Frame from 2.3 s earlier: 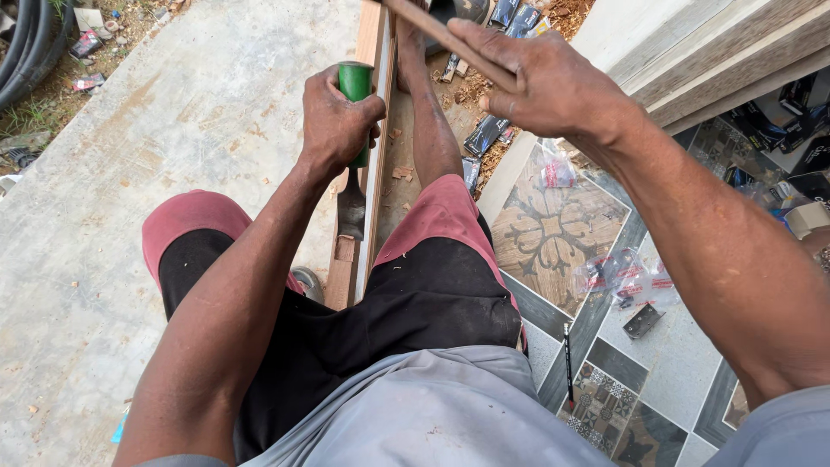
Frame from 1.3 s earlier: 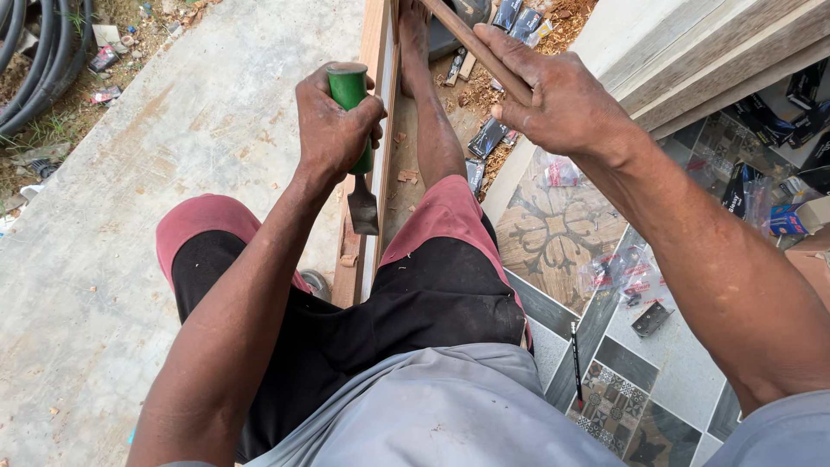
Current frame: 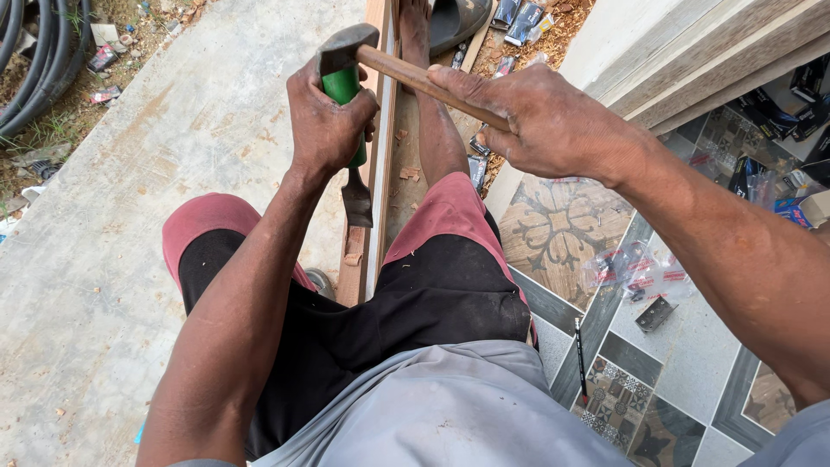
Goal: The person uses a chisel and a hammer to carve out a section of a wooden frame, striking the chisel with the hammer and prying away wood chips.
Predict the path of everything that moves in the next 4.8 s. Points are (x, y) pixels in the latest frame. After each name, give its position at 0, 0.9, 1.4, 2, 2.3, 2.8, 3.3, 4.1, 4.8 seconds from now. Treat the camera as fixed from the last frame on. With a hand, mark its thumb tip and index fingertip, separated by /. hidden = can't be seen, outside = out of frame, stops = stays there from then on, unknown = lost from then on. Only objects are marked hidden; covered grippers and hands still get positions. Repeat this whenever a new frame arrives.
wooden-handled hammer: (447, 93) (487, 68) (453, 92) (463, 97) (455, 102) (496, 74) (458, 89) (494, 75) (489, 80)
right hand: (482, 125)/(427, 67) (479, 103)/(449, 20) (488, 126)/(437, 56) (493, 135)/(447, 65) (490, 143)/(443, 75) (486, 122)/(447, 55) (483, 122)/(446, 54) (499, 111)/(475, 30) (495, 113)/(469, 27)

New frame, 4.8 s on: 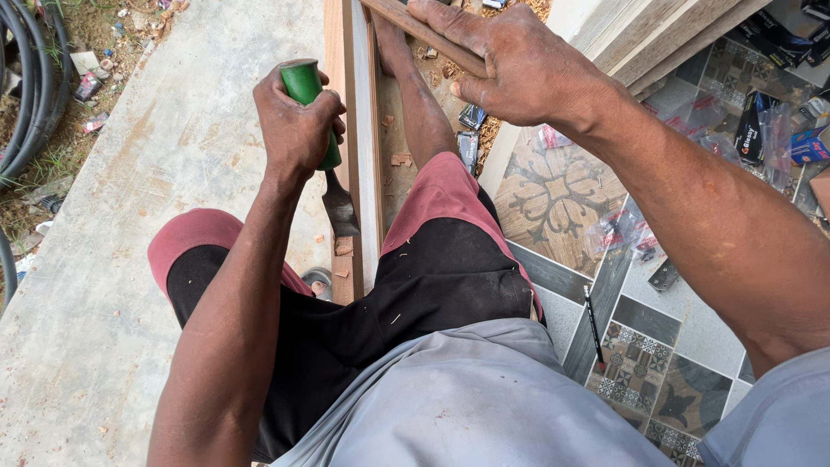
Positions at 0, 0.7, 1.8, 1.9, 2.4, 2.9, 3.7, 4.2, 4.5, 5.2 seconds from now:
green-handled chisel: (328, 156) (333, 152) (339, 156) (334, 155) (341, 152) (342, 159) (322, 193) (337, 204) (340, 201) (412, 189)
wooden-handled hammer: (447, 48) (412, 75) (433, 80) (427, 72) (434, 81) (435, 52) (487, 129) (473, 215) (473, 212) (479, 220)
left hand: (334, 97)/(325, 80) (341, 93)/(330, 83) (339, 98)/(331, 84) (342, 99)/(335, 85) (347, 99)/(342, 86) (350, 104)/(347, 89) (322, 106)/(316, 107) (336, 144)/(318, 146) (335, 141)/(318, 139) (430, 215)/(429, 155)
right hand: (461, 83)/outside (459, 100)/(392, 46) (466, 95)/(412, 24) (470, 100)/(415, 36) (475, 106)/(416, 45) (470, 97)/(419, 24) (502, 175)/(481, 101) (483, 251)/(474, 195) (482, 251)/(475, 198) (476, 241)/(467, 192)

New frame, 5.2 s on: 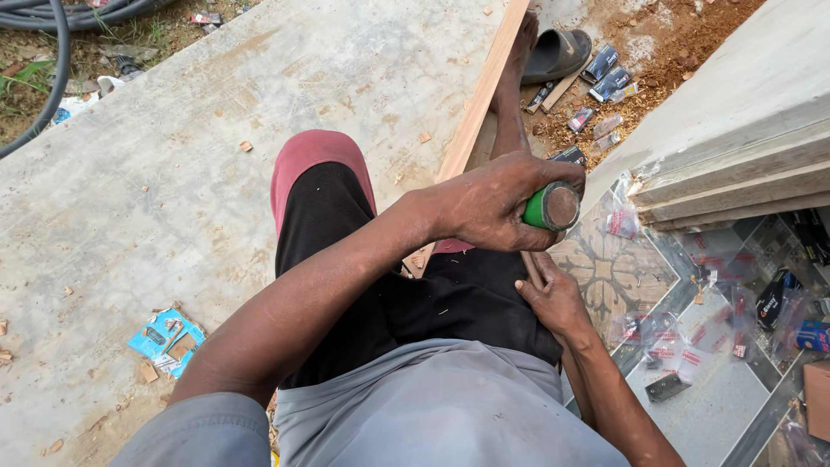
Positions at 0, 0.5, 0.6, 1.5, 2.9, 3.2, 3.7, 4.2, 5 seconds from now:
green-handled chisel: (547, 208) (548, 194) (549, 189) (456, 173) (496, 123) (501, 135) (480, 127) (499, 139) (498, 136)
wooden-handled hammer: (532, 269) (545, 264) (548, 264) (576, 219) (628, 277) (616, 280) (601, 282) (596, 279) (633, 114)
left hand: (552, 236)/(579, 187) (552, 225)/(575, 181) (553, 224)/(573, 182) (490, 220)/(510, 200) (548, 112)/(520, 102) (543, 89)/(532, 84) (504, 63)/(497, 60) (535, 85)/(526, 84) (540, 83)/(529, 81)
right hand: (519, 285)/(533, 239) (531, 282)/(547, 237) (533, 284)/(549, 238) (615, 280)/(629, 237) (606, 303)/(647, 255) (595, 305)/(632, 258) (581, 307)/(614, 265) (577, 307)/(608, 263) (670, 135)/(654, 54)

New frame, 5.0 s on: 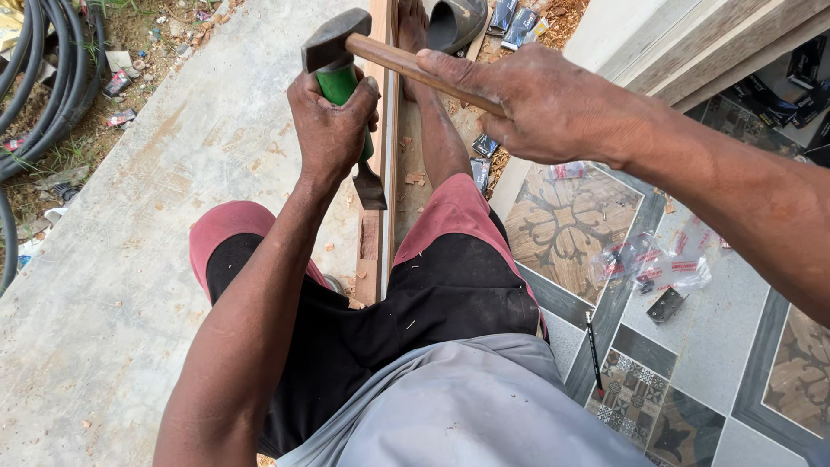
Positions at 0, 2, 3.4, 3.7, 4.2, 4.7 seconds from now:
green-handled chisel: (361, 143) (364, 152) (337, 104) (357, 139) stops
wooden-handled hammer: (444, 82) hidden (516, 113) (490, 204) (478, 228) (477, 228)
left hand: (372, 80)/(362, 82) (377, 96)/(369, 90) (344, 28)/(337, 23) (362, 75)/(352, 71) (362, 82)/(353, 77) (355, 79)/(346, 72)

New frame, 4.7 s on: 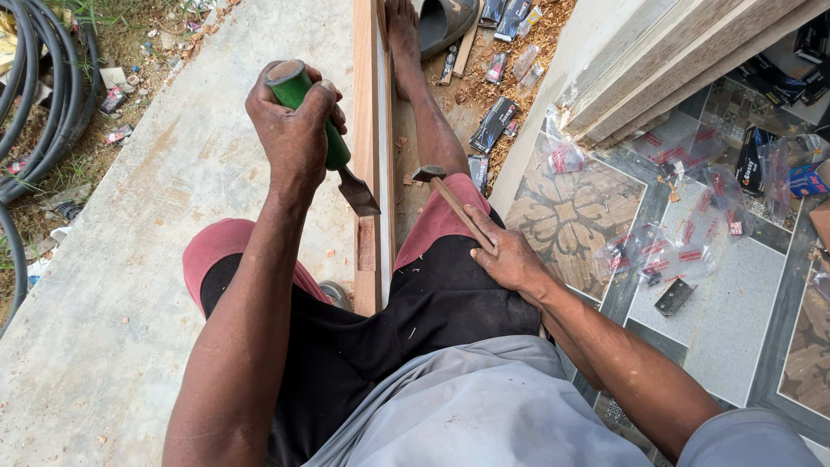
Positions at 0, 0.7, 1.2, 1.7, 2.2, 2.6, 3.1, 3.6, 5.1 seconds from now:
green-handled chisel: (332, 147) (346, 152) (348, 148) (348, 150) (347, 152) (349, 155) (354, 157) (352, 162) (348, 150)
wooden-handled hammer: (472, 226) (575, 86) (581, 61) (596, 104) (437, 80) (429, 63) (434, 77) (451, 52) (483, 235)
left hand: (331, 88)/(322, 81) (351, 91)/(342, 91) (354, 88)/(345, 84) (352, 89)/(344, 84) (354, 93)/(346, 85) (357, 94)/(350, 87) (361, 99)/(352, 91) (362, 108)/(356, 103) (354, 105)/(337, 93)
right hand: (473, 254)/(468, 205) (493, 112)/(437, 33) (481, 99)/(428, 29) (468, 98)/(425, 41) (463, 86)/(432, 39) (468, 67)/(418, 33) (471, 97)/(409, 37) (465, 99)/(421, 32) (486, 270)/(491, 222)

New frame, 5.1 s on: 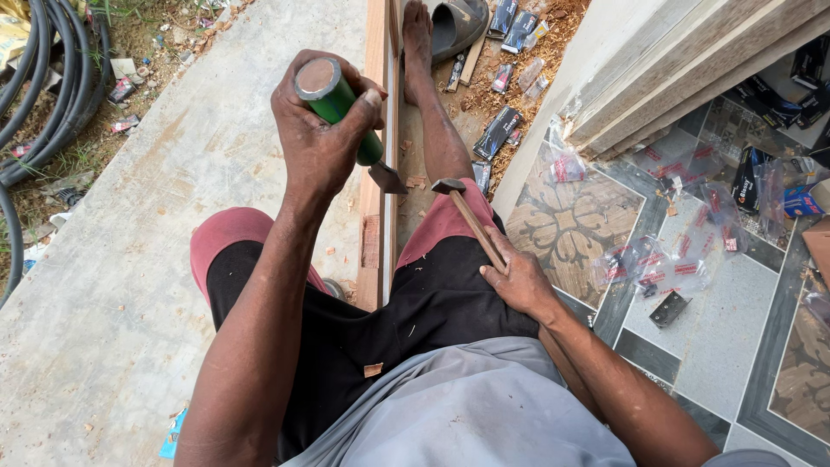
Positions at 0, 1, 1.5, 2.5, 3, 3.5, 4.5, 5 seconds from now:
green-handled chisel: (362, 140) (340, 149) (353, 159) (348, 149) (352, 153) (358, 144) (351, 116) (348, 142)
wooden-handled hammer: (482, 237) (480, 234) (481, 239) (484, 238) (483, 239) (484, 238) (629, 120) (507, 90)
left hand: (371, 96)/(355, 83) (346, 93)/(330, 87) (366, 100)/(352, 95) (361, 91)/(347, 87) (359, 93)/(346, 88) (374, 91)/(363, 86) (373, 98)/(360, 89) (378, 124)/(366, 119)
right hand: (484, 271)/(491, 224) (483, 271)/(489, 223) (484, 271)/(490, 223) (486, 270)/(492, 224) (485, 270)/(492, 224) (485, 270)/(491, 223) (573, 59)/outside (524, 143)/(501, 49)

